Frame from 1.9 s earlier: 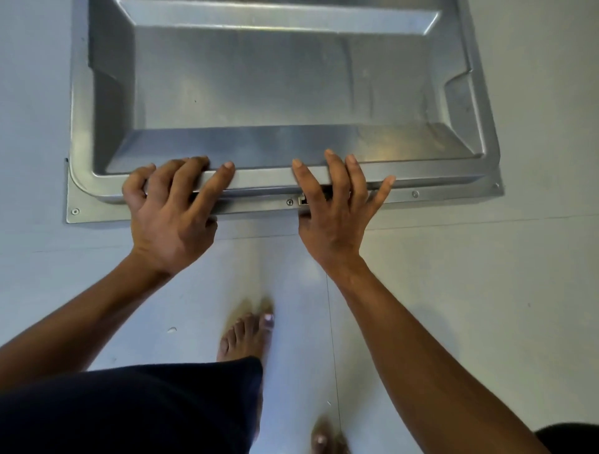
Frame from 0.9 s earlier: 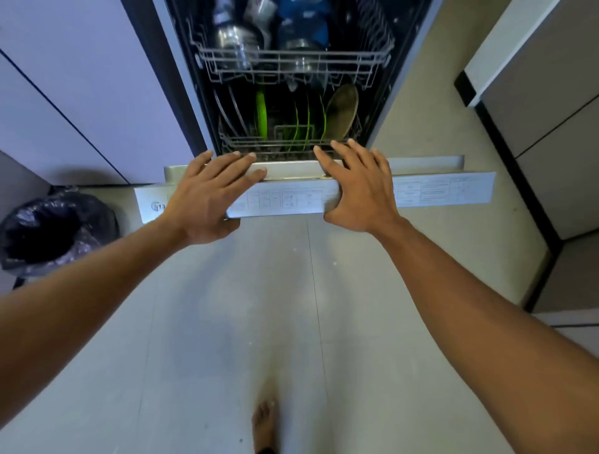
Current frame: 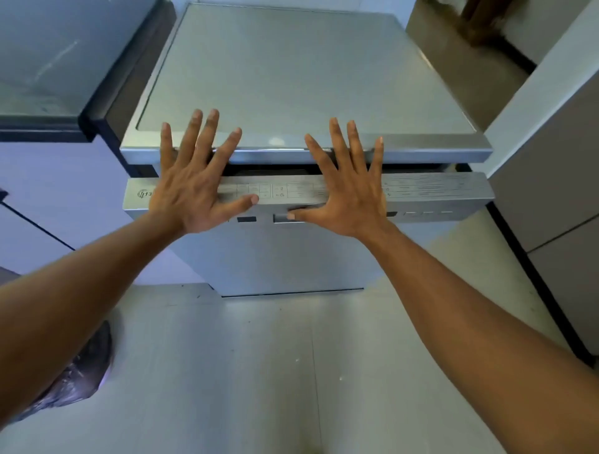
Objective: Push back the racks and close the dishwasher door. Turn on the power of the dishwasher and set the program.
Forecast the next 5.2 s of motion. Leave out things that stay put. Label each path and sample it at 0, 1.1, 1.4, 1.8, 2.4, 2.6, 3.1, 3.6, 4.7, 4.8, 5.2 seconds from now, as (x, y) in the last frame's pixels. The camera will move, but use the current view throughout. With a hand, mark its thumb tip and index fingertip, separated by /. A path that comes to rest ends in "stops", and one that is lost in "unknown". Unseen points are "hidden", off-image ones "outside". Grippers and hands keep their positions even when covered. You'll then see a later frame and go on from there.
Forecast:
left hand: (253, 192)/(234, 127) (262, 167)/(237, 132) (261, 164)/(239, 135) (164, 102)/(166, 101) (145, 54)/(122, 32) (147, 37)/(129, 21) (178, 8)/outside (182, 13)/outside (181, 14)/outside (181, 14)/outside (169, 34)/(142, 15)
right hand: (288, 209)/(312, 135) (288, 168)/(309, 134) (285, 161)/(308, 137) (270, 130)/(289, 132) (210, 45)/(216, 42) outside outside outside outside outside outside

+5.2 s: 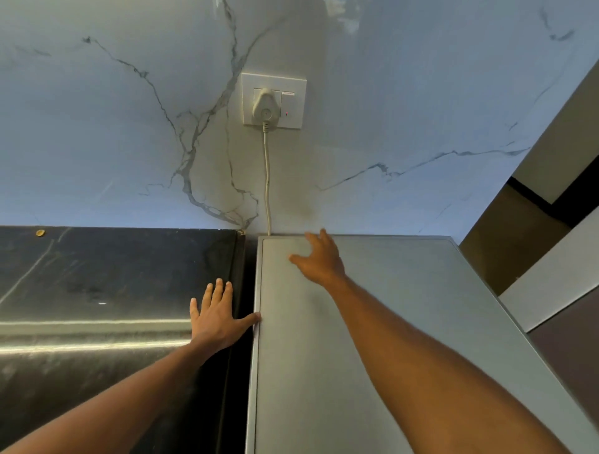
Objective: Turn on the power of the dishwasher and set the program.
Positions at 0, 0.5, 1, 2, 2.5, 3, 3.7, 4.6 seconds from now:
left hand: (258, 311)/(227, 280) outside/(252, 434) outside outside outside outside outside outside
right hand: (290, 255)/(309, 232) (324, 430)/(325, 389) outside outside outside outside outside outside

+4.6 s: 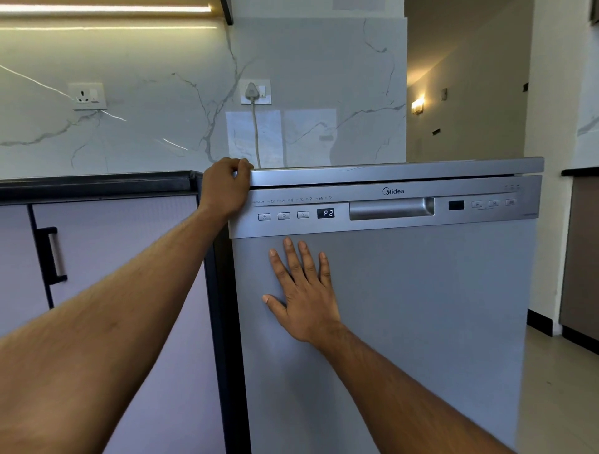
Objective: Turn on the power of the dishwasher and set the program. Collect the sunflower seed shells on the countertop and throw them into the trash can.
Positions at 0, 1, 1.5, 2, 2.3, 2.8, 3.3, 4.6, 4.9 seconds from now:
left hand: (241, 157)/(249, 172) (242, 158)/(250, 170) (242, 158)/(250, 170) (241, 158)/(250, 173) (241, 160)/(251, 170) (243, 158)/(248, 182) (246, 155)/(251, 166) outside outside
right hand: (269, 293)/(279, 250) (268, 294)/(278, 250) (269, 294)/(278, 251) (269, 297)/(278, 251) (268, 293)/(278, 251) (292, 307)/(280, 258) (306, 204)/(299, 216) (34, 172)/(46, 177) outside

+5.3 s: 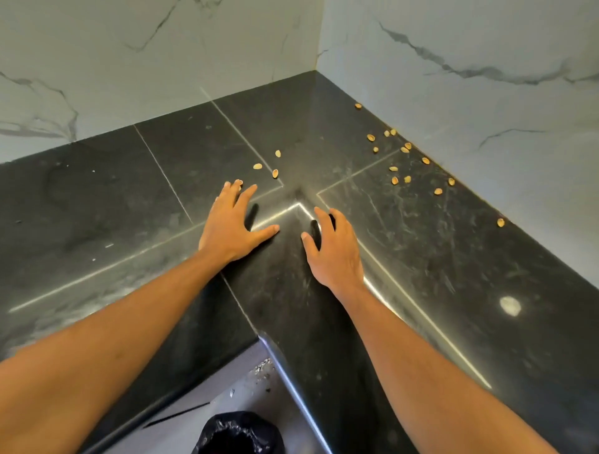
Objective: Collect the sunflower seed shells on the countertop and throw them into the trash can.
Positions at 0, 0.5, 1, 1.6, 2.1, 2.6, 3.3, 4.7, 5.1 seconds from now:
bunch of tan seed shells: (402, 159) (402, 159) (402, 159) (402, 159) (402, 159) (402, 159) (402, 159) (388, 160) (388, 163)
left hand: (277, 227)/(251, 186) (290, 167)/(286, 162) (285, 187)/(274, 191) (278, 188)/(265, 199) (282, 195)/(270, 208) (292, 203)/(276, 219) (337, 206)/(321, 217) (344, 179)/(327, 195) (345, 177)/(327, 193)
right hand: (307, 235)/(319, 211) (315, 199)/(319, 188) (316, 202)/(318, 200) (321, 221)/(333, 235) (316, 224)/(329, 239) (311, 229)/(331, 244) (507, 206)/(503, 217) (379, 133)/(394, 122) (370, 141)/(366, 150)

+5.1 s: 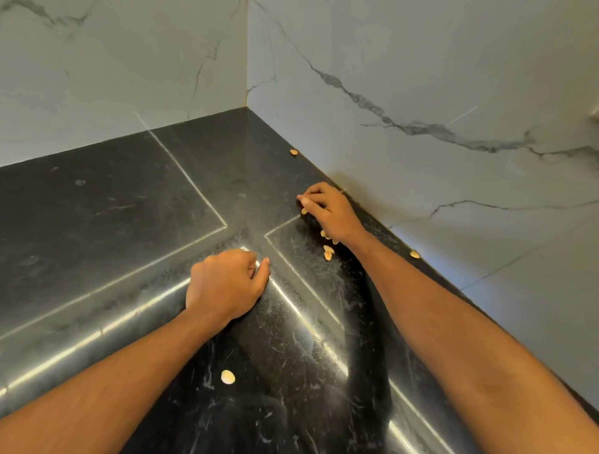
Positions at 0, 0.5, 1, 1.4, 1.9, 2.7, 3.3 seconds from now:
bunch of tan seed shells: (326, 229) (325, 234) (323, 232) (298, 258) (291, 252) (260, 279) (217, 373)
left hand: (265, 256)/(240, 280) (267, 256)/(238, 280) (266, 256)/(240, 280) (282, 261)/(258, 247) (296, 288)/(274, 216) (272, 262)/(249, 209) outside
right hand: (303, 200)/(300, 209) (394, 243)/(401, 233) (348, 200)/(344, 191) (277, 235)/(269, 224) (301, 163)/(301, 154) (257, 252)/(243, 247) (181, 369)/(184, 337)

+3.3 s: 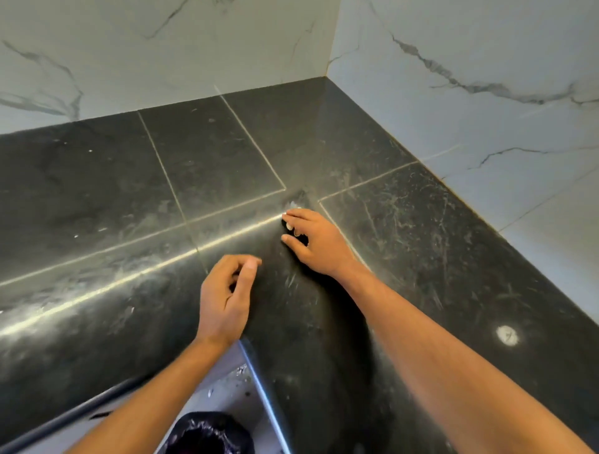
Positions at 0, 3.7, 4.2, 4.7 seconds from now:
bunch of tan seed shells: (307, 243) hidden outside outside
right hand: (285, 237)/(285, 221) (245, 380)/(249, 352) outside outside

